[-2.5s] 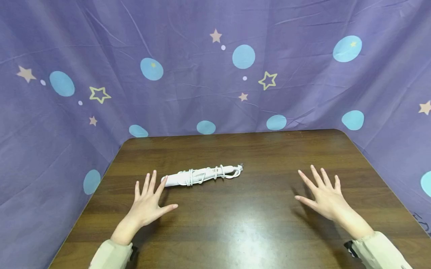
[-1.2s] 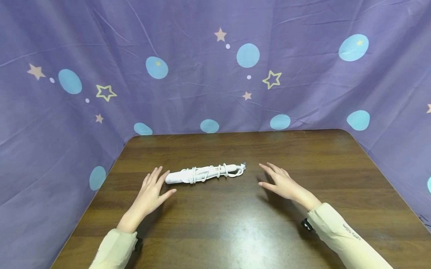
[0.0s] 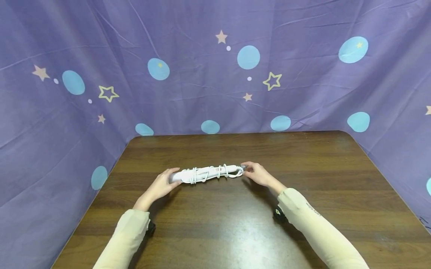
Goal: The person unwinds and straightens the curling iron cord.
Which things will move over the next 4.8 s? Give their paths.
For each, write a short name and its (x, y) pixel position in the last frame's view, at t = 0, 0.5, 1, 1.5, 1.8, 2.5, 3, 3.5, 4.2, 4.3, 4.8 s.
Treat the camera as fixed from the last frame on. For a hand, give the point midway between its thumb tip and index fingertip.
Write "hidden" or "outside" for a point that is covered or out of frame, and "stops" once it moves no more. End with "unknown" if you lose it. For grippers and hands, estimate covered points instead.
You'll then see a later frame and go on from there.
white curling iron with cord: (204, 174) (204, 174) (207, 174) (213, 172) (219, 174) (229, 177) (230, 178) stops
left hand: (175, 175) (178, 177) (181, 178) (186, 181) (189, 183) (196, 188) (199, 189) stops
right hand: (237, 169) (236, 171) (238, 170) (247, 164) (254, 162) (268, 161) (271, 161) (273, 167) (273, 173) stops

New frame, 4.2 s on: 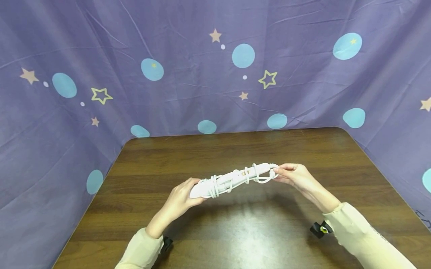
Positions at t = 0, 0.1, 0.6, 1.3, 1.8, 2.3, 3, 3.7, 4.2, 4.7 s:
white curling iron with cord: (230, 179) (230, 179) (230, 179) (231, 178) (231, 179) (232, 178) (233, 176) (227, 176) (222, 174) (219, 173)
left hand: (199, 191) (199, 191) (198, 191) (199, 191) (199, 190) (200, 189) (202, 189) (196, 189) (191, 188) (190, 186)
right hand: (271, 171) (271, 171) (272, 172) (273, 169) (269, 171) (266, 174) (259, 173) (266, 173) (274, 167) (279, 183)

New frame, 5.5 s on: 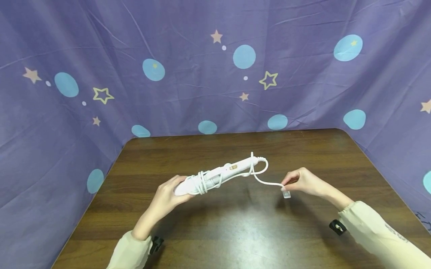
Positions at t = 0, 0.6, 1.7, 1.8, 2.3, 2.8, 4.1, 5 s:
white curling iron with cord: (217, 176) (218, 181) (209, 173) (209, 172) (208, 172) (210, 173) (212, 173) (214, 174)
right hand: (277, 188) (276, 168) (301, 175) (303, 181) (303, 201) (303, 201) (289, 188) (262, 172)

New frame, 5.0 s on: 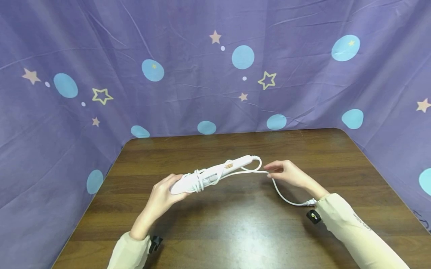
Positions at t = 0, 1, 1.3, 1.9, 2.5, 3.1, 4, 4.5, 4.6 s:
white curling iron with cord: (213, 173) (213, 177) (213, 176) (208, 170) (207, 170) (210, 175) (208, 176) (205, 173) (204, 172)
left hand: (181, 186) (182, 189) (181, 188) (177, 184) (176, 185) (178, 188) (176, 188) (171, 185) (171, 185)
right hand: (261, 172) (263, 160) (268, 160) (273, 182) (268, 185) (267, 168) (277, 147) (286, 159) (287, 162)

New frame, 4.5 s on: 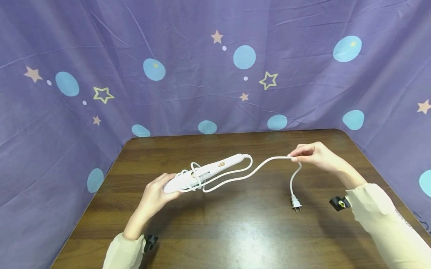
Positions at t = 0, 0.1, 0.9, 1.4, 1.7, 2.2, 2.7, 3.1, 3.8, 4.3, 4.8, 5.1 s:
right hand: (286, 159) (287, 161) (286, 171) (288, 164) (291, 161) (296, 161) (298, 163) (296, 162) (271, 166) (252, 174) (235, 176) (228, 178)

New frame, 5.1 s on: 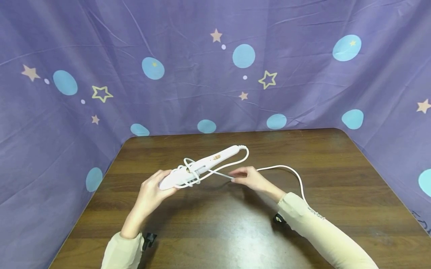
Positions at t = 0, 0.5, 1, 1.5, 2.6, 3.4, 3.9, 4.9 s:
white curling iron with cord: (201, 166) (201, 167) (201, 167) (201, 168) (196, 169) (192, 164) (192, 164) (198, 174)
right hand: (227, 177) (219, 176) (218, 181) (227, 167) (248, 149) (251, 177) (252, 178) (255, 144)

